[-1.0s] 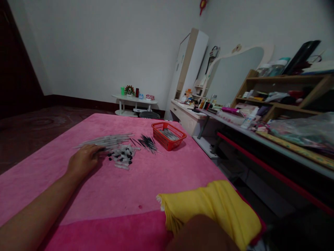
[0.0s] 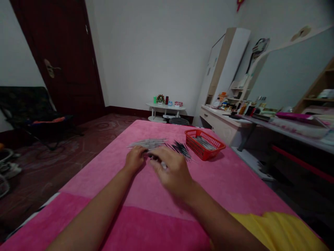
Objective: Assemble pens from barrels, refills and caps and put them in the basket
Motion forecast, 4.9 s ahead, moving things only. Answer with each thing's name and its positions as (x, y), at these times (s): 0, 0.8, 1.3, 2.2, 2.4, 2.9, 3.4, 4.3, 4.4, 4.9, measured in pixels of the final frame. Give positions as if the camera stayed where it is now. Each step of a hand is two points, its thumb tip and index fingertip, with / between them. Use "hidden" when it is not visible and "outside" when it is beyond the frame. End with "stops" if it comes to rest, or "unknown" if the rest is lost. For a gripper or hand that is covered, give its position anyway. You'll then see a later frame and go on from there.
right hand: (158, 157)/(160, 150) (173, 159)/(171, 157) (168, 168)/(168, 165) unknown

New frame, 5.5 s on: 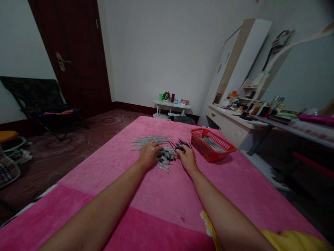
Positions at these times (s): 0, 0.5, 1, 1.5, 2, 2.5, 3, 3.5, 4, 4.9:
translucent grey pen barrel: hidden hidden hidden hidden hidden hidden hidden hidden (140, 136) (150, 142)
left hand: (160, 151)/(163, 150) (161, 152)/(164, 152) (161, 151)/(163, 151) (160, 151)/(163, 149) (160, 151)/(164, 150) (160, 151)/(164, 150) (160, 151)/(164, 150) (160, 151)/(164, 150) (151, 138)/(146, 138) (157, 141)/(154, 141)
right hand: (177, 150)/(176, 149) (177, 147)/(178, 155) (176, 149)/(175, 149) (176, 149)/(176, 150) (177, 148)/(176, 153) (177, 147)/(177, 154) (177, 148)/(176, 152) (177, 148)/(177, 156) (166, 160)/(165, 158) (175, 146)/(176, 147)

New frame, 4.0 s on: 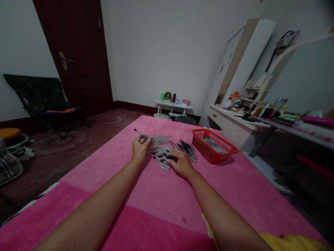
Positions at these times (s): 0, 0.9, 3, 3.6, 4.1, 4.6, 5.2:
translucent grey pen barrel: (142, 136) (151, 142) (166, 144) (219, 145) hidden hidden hidden
left hand: (152, 138)/(148, 137) (159, 141)/(156, 140) (163, 141)/(162, 143) (151, 137)/(151, 140) unknown
right hand: (167, 160)/(166, 158) (177, 146)/(177, 147) (180, 142)/(182, 143) (224, 145)/(227, 146) (192, 148)/(191, 147) (197, 158)/(197, 156) (200, 158)/(198, 155)

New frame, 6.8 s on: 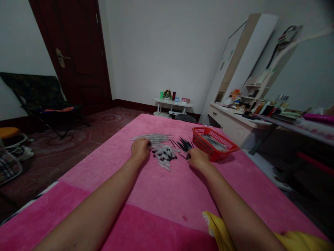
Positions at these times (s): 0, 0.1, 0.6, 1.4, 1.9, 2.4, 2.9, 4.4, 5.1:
translucent grey pen barrel: hidden hidden (145, 139) (149, 141) (143, 135) (144, 140) (151, 141) (157, 142) (158, 143)
thin black pen refill: (184, 157) (184, 157) (172, 148) (170, 146) hidden hidden hidden hidden hidden
left hand: (151, 147)/(151, 145) (151, 144)/(151, 143) (149, 133)/(148, 137) (159, 140)/(157, 140) (143, 134)/(144, 135) (151, 135)/(150, 138) (161, 139)/(159, 141) (165, 144)/(161, 142) (166, 144)/(161, 142)
right hand: (191, 159)/(189, 158) (191, 160)/(189, 158) (178, 153)/(174, 151) (179, 149)/(176, 147) (181, 142)/(180, 141) (174, 160)/(172, 157) (175, 151)/(174, 148) (176, 149)/(174, 149) (178, 145)/(177, 151)

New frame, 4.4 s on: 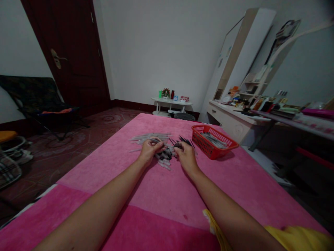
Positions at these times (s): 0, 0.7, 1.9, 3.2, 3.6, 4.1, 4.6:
translucent grey pen barrel: (157, 142) (157, 142) (156, 142) (157, 142) (156, 142) (151, 137) (160, 142)
left hand: (164, 143)/(160, 142) (165, 143)/(160, 141) (164, 143)/(160, 141) (166, 145)/(161, 141) (165, 144)/(161, 141) (156, 137)/(157, 134) (161, 145)/(164, 141)
right hand: (175, 148)/(174, 147) (178, 144)/(177, 150) (175, 144)/(175, 150) (176, 144)/(175, 152) (174, 145)/(175, 152) (165, 169)/(166, 164) (179, 146)/(176, 146)

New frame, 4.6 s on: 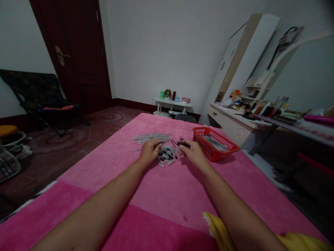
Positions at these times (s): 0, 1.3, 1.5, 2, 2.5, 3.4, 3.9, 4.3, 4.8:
translucent grey pen barrel: (161, 143) (169, 148) (170, 148) (170, 150) (171, 150) (220, 143) hidden hidden hidden
left hand: (162, 146)/(165, 142) (167, 149)/(168, 148) (167, 150)/(168, 148) (168, 151)/(170, 151) (168, 152)/(170, 150) (155, 149)/(156, 147) (152, 148)/(153, 148) (154, 145)/(157, 142) (157, 146)/(162, 142)
right hand: (180, 147)/(177, 147) (177, 148)/(181, 148) (177, 149)/(182, 149) (177, 149)/(182, 149) (177, 149)/(183, 149) (224, 143)/(226, 142) (193, 145)/(190, 143) (182, 156)/(174, 150) (177, 155)/(177, 154)

